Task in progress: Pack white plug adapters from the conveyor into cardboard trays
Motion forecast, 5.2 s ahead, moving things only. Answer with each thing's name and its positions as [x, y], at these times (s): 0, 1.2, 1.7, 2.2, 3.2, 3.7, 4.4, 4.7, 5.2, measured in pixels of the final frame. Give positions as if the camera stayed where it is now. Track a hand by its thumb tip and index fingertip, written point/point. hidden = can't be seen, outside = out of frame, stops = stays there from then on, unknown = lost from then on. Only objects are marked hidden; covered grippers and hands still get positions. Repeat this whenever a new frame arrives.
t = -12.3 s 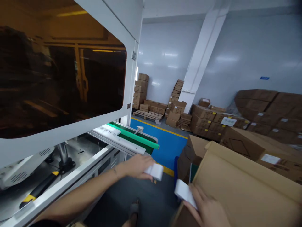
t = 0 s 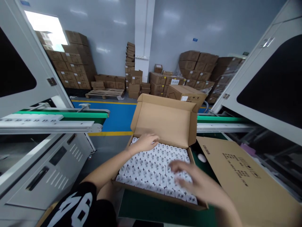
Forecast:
white plug adapter: hidden [95, 133] [83, 125] [83, 126] [81, 127] [84, 124] [83, 125] [87, 126] [75, 120]
white plug adapter: hidden [117, 137] [71, 118] [71, 118] [70, 120] [71, 119] [72, 118] [61, 121] [61, 121]
left hand: [158, 142]/[159, 141] [82, 129]/[82, 131] [67, 115]/[65, 117] [66, 121]/[67, 120] [67, 121]/[67, 118] [70, 122]/[70, 118] [66, 120]/[69, 121] [79, 117]/[82, 116] [153, 146]/[156, 146]
right hand: [176, 170]/[173, 169] [123, 132]/[123, 133] [71, 113]/[77, 114] [77, 121]/[75, 116] [77, 123]/[77, 121] [75, 123]/[78, 121] [73, 121]/[77, 118] [101, 107]/[104, 103] [163, 147]/[180, 143]

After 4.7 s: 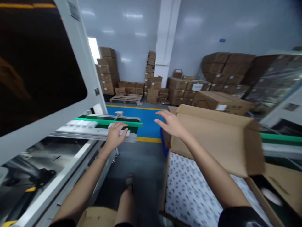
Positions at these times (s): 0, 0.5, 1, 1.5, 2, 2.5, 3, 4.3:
white plug adapter: [122, 132] [112, 126] stops
white plug adapter: hidden hidden hidden [227, 169] [211, 165] [207, 174] [125, 129] [115, 129]
white plug adapter: hidden hidden hidden [220, 174] [185, 174] [152, 174] [121, 174] [91, 194]
white plug adapter: hidden hidden hidden [219, 185] [182, 185] [147, 185] [115, 185] [87, 207]
left hand: [128, 129]/[129, 127] [221, 178]/[221, 175] [196, 182]/[198, 179] [206, 164]/[217, 174] unknown
right hand: [156, 121]/[155, 115] [218, 173]/[243, 172] [215, 174]/[239, 170] [212, 179]/[231, 160] [218, 171]/[210, 162] [202, 180]/[198, 166] [125, 132]/[126, 126] [116, 131]/[116, 129]

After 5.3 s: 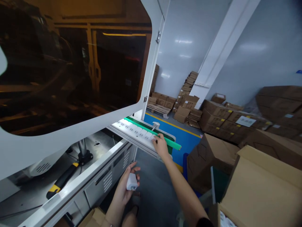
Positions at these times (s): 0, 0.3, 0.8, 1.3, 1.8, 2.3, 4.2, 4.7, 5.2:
white plug adapter: [132, 182] [135, 174] [153, 138] [163, 144] [163, 144] [163, 144] hidden hidden hidden
white plug adapter: hidden hidden hidden hidden hidden hidden [135, 168] [150, 141] [148, 135]
white plug adapter: hidden hidden hidden hidden hidden hidden [131, 179] [143, 159] [140, 158]
white plug adapter: hidden hidden hidden hidden hidden hidden [130, 186] [141, 167] [137, 166]
left hand: [132, 167]/[136, 163] [136, 158]/[139, 157] [123, 167]/[128, 163] outside outside/[165, 226] outside [132, 165]/[137, 167] [142, 151]/[146, 152] [139, 149]/[144, 152]
right hand: [153, 142]/[152, 139] [135, 182]/[133, 170] [154, 138]/[153, 139] outside outside [242, 226]/outside [149, 139]/[149, 135] [150, 144]/[148, 139] [140, 158]/[138, 151]

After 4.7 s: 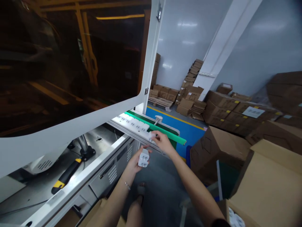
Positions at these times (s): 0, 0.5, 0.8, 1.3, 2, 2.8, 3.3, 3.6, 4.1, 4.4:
white plug adapter: [152, 136] [150, 130] [150, 130] [150, 130] [150, 130] hidden hidden hidden hidden hidden
white plug adapter: [145, 154] [142, 154] [158, 133] [152, 130] stops
white plug adapter: [143, 162] [139, 161] [141, 161] [139, 156] [159, 134] stops
white plug adapter: hidden hidden hidden hidden hidden hidden hidden hidden outside [192, 205]
left hand: [144, 147]/[148, 147] [141, 144]/[146, 148] [140, 145]/[146, 146] [141, 140]/[146, 141] [123, 168]/[128, 168] outside/[168, 214] outside outside outside [190, 183]/[198, 190]
right hand: [152, 139]/[150, 134] [142, 155]/[139, 147] [158, 135]/[156, 133] [140, 163]/[138, 154] [176, 135]/[178, 136] [239, 210]/[256, 216] [236, 215]/[254, 213] [237, 218]/[253, 211] outside/[290, 226] [197, 225]/[195, 201]

